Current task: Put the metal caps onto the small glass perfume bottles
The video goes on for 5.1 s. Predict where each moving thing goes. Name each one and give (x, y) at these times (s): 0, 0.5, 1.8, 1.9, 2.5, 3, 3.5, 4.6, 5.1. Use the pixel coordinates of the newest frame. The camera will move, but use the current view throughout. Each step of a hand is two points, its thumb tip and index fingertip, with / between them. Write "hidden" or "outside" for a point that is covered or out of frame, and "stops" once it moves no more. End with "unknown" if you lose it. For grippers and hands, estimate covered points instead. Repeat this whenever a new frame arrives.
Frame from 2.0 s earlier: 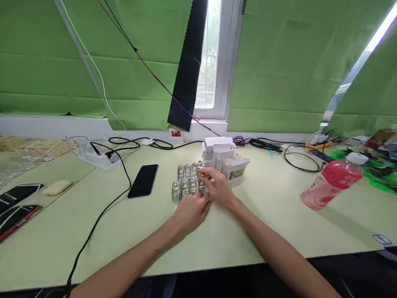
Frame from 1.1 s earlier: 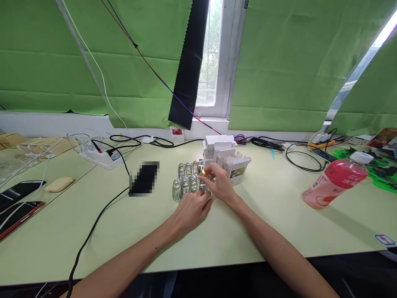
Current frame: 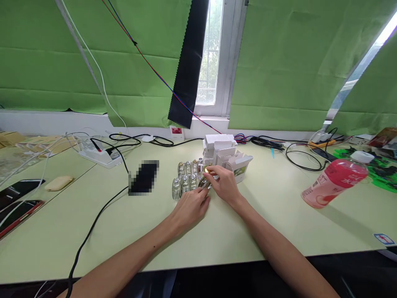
gold metal cap: (207, 171) (207, 172) (208, 177) (208, 178) (217, 183) (218, 183) (219, 181) (216, 177) (215, 171)
small glass perfume bottle: (203, 182) (204, 182) (207, 187) (207, 187) (218, 194) (218, 193) (219, 193) (217, 189) (216, 184)
left hand: (206, 197)/(205, 203) (207, 197)/(205, 203) (195, 181)/(194, 186) (195, 181)/(194, 187) (195, 181)/(194, 187) (191, 171)/(193, 173) (212, 177)/(214, 178) (204, 179)/(207, 178) (203, 171)/(205, 173)
right hand: (205, 173)/(204, 171) (206, 174)/(203, 170) (200, 190)/(203, 171) (200, 191)/(204, 170) (215, 200)/(213, 180) (218, 198)/(212, 181) (219, 199)/(217, 179) (218, 192)/(214, 178) (216, 187)/(212, 169)

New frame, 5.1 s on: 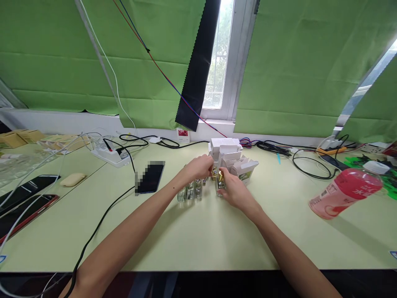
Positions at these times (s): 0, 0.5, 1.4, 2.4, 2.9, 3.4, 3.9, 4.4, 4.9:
silver metal cap: hidden (203, 163) (199, 168) (199, 168) (199, 168) (199, 168) (199, 168) (200, 173) (199, 175)
left hand: (208, 174)/(210, 176) (204, 163)/(203, 163) (186, 164)/(191, 161) (193, 169)/(193, 172) (195, 170)/(195, 171) (192, 163)/(192, 171) (199, 180)/(199, 172) (202, 188)/(201, 173) (201, 188)/(201, 172)
right hand: (220, 190)/(217, 172) (223, 183)/(215, 166) (211, 189)/(200, 184) (210, 188)/(202, 186) (206, 181)/(202, 182) (207, 179)/(200, 179) (208, 176)/(201, 174) (206, 176)/(199, 174) (201, 177)/(197, 176)

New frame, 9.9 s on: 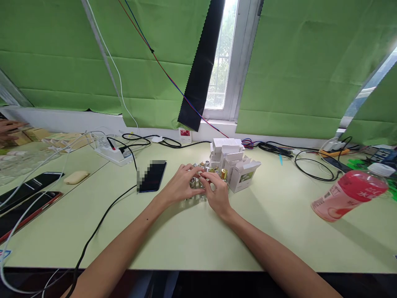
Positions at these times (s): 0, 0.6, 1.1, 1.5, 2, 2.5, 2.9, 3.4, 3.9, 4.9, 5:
right hand: (203, 179)/(199, 175) (203, 177)/(202, 179) (202, 177)/(203, 180) (202, 177)/(204, 181) (204, 177)/(204, 181) (203, 177)/(204, 181) (203, 178)/(204, 182) (204, 178)/(202, 180) (203, 179)/(202, 179) (204, 178)/(200, 175) (204, 178)/(200, 176)

